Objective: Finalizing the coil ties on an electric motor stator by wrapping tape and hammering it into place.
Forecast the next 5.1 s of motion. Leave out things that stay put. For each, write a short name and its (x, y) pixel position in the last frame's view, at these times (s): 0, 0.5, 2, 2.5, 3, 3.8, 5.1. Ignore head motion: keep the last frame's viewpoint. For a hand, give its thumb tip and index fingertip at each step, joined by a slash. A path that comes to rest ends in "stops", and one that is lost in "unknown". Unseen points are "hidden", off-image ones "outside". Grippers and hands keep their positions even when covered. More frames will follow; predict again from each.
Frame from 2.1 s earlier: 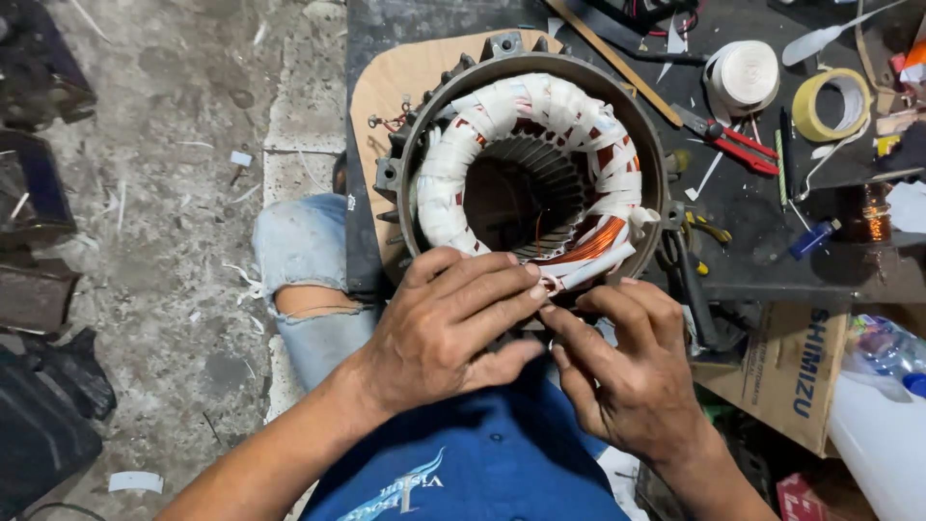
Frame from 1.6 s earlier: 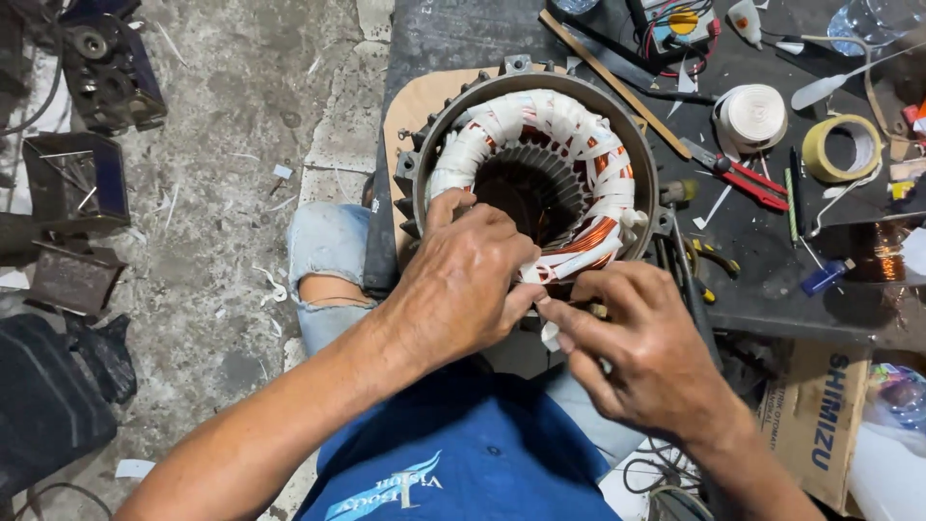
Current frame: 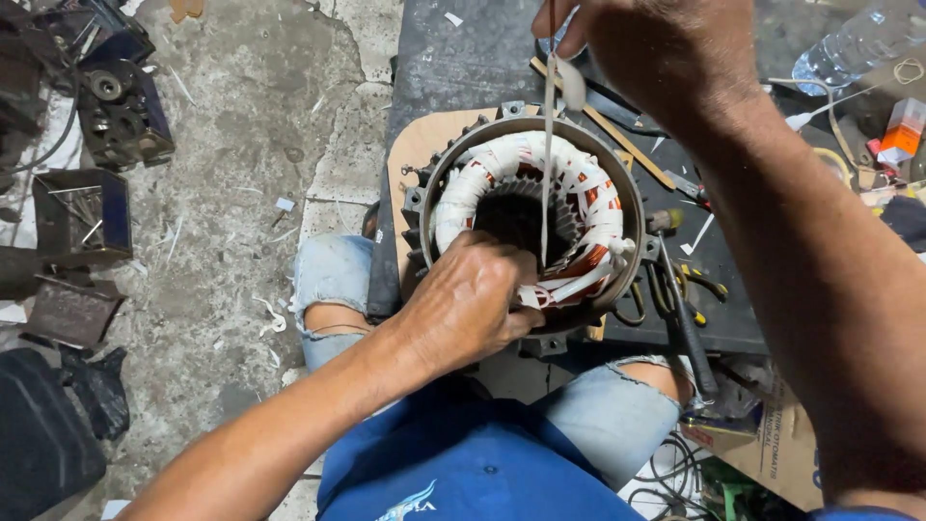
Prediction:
white cotton tape strip: hidden (542, 148) (530, 202) (528, 206) stops
wide flat wooden stick: (596, 327) (596, 327) (811, 365) (715, 342) (663, 415) (646, 426) (743, 384)
left hand: (537, 316)/(515, 289) (557, 140)/(564, 179) (562, 56)/(558, 112) (556, 55)/(557, 111) (550, 55)/(553, 108) stops

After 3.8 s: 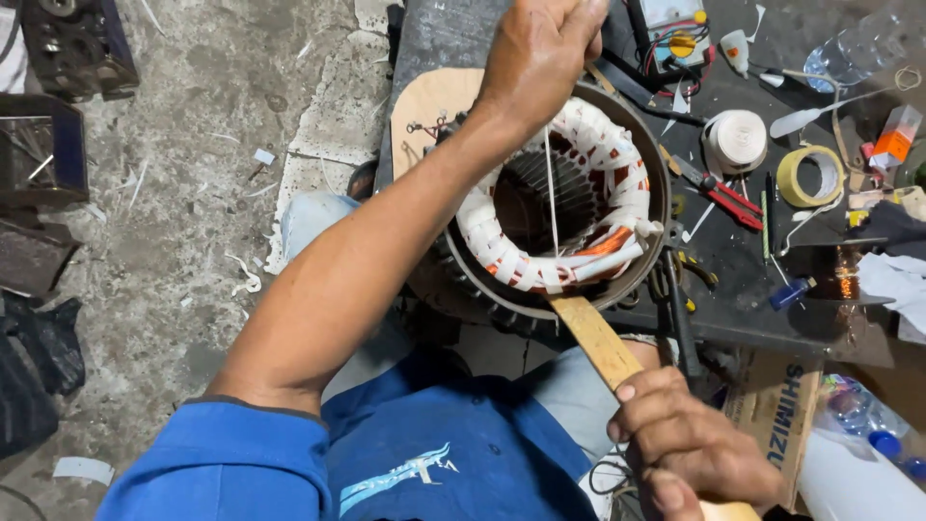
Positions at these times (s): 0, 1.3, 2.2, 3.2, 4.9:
white cotton tape strip: (550, 181) (552, 180) (553, 180) (556, 177) (574, 175)
wide flat wooden stick: (651, 405) (761, 370) (742, 343) (728, 270) hidden
left hand: outside/(591, 61) outside/(590, 61) outside/(591, 59) outside/(597, 52) (669, 9)/(634, 67)
right hand: (659, 469)/(652, 480) (751, 360)/(749, 373) (821, 331)/(785, 358) (771, 242)/(749, 264) (728, 401)/(683, 320)

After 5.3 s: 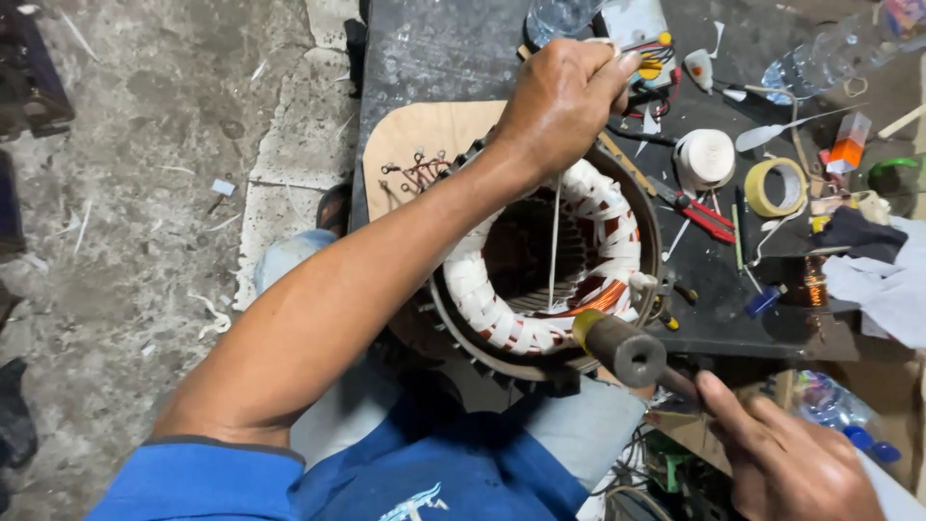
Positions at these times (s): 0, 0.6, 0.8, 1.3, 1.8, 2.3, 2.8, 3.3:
yellow-tipped mallet: (644, 362) (639, 291) (597, 323) (860, 197) (711, 359) (596, 395) (623, 390) (636, 386)
left hand: (637, 52)/(618, 111) (636, 50)/(609, 108) (635, 49)/(599, 104) (636, 50)/(599, 102) (634, 44)/(616, 105) (626, 44)/(612, 105) (621, 41)/(614, 100) (626, 42)/(619, 102)
right hand: (729, 452)/(725, 396) (740, 402)/(687, 314) (776, 400)/(730, 286) (829, 384)/(826, 299) (757, 419)/(716, 436) (722, 482)/(718, 457) (713, 454)/(676, 397) (747, 449)/(755, 437)

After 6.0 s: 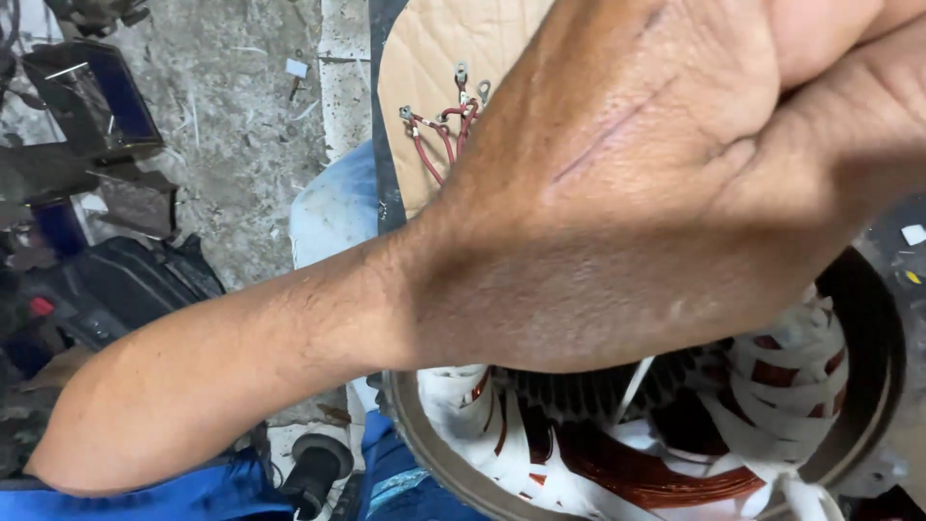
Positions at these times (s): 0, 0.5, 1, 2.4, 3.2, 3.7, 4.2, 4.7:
white cotton tape strip: (637, 379) (632, 345) (701, 337) (594, 401) (669, 417) (655, 383) (663, 413) (654, 391)
left hand: (736, 55)/(703, 127) (454, 61)/(462, 86) (568, 97)/(571, 112) unknown

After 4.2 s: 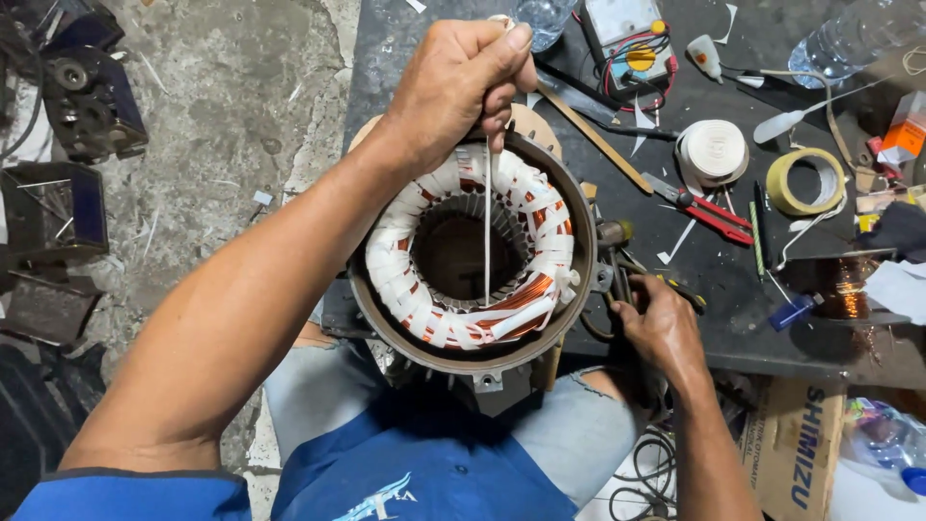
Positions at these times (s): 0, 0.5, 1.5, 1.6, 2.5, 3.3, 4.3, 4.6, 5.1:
white cotton tape strip: (488, 214) (487, 217) (487, 214) (487, 213) (478, 217) (470, 207) stops
large metal scissors: (615, 297) (626, 295) (699, 224) (711, 220) (600, 286) (544, 249) (499, 262) (483, 264) (454, 273)
left hand: (531, 30)/(531, 87) (531, 31)/(529, 82) (533, 30)/(532, 86) (529, 29)/(529, 87) (516, 31)/(517, 90) (505, 28)/(513, 80) (504, 29)/(513, 86) stops
right hand: (616, 305)/(631, 280) (625, 301)/(639, 300) (690, 257)/(695, 254) (710, 241)/(720, 238) (697, 313)/(700, 266) (666, 246)/(672, 237) (646, 255)/(657, 254) (641, 269)/(654, 261) (632, 269)/(655, 281)

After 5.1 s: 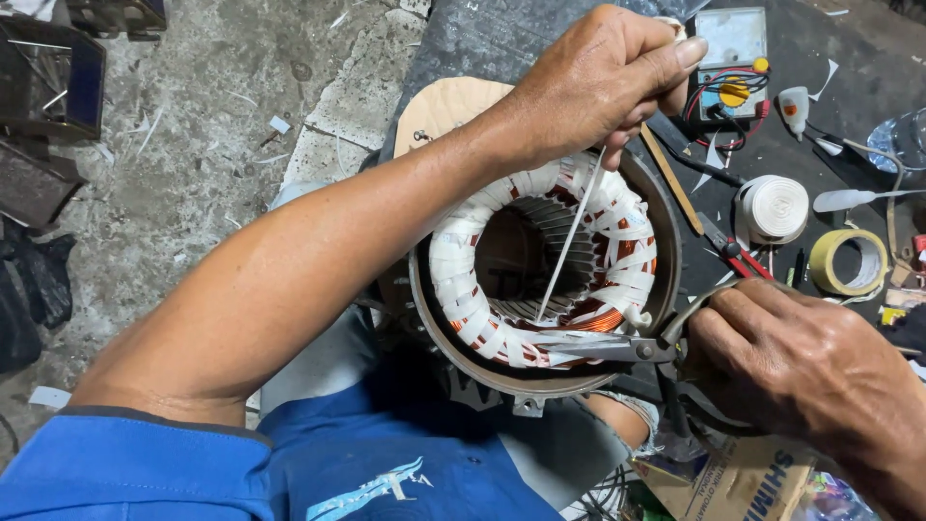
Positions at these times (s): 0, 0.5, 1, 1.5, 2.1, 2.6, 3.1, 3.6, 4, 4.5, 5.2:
large metal scissors: (648, 350) (644, 346) (643, 347) (643, 351) (640, 352) (645, 353) (651, 362) (643, 366) (651, 371) (660, 375) (644, 359)
right hand: (706, 327)/(727, 346) (705, 324)/(714, 329) (703, 333)/(718, 337) (706, 375)/(719, 358) (705, 344)/(709, 341) (725, 358)/(709, 341) (709, 385)/(705, 351) (695, 367)/(708, 369) (694, 417)/(732, 407) (733, 401)/(721, 357) (700, 361)/(695, 330)

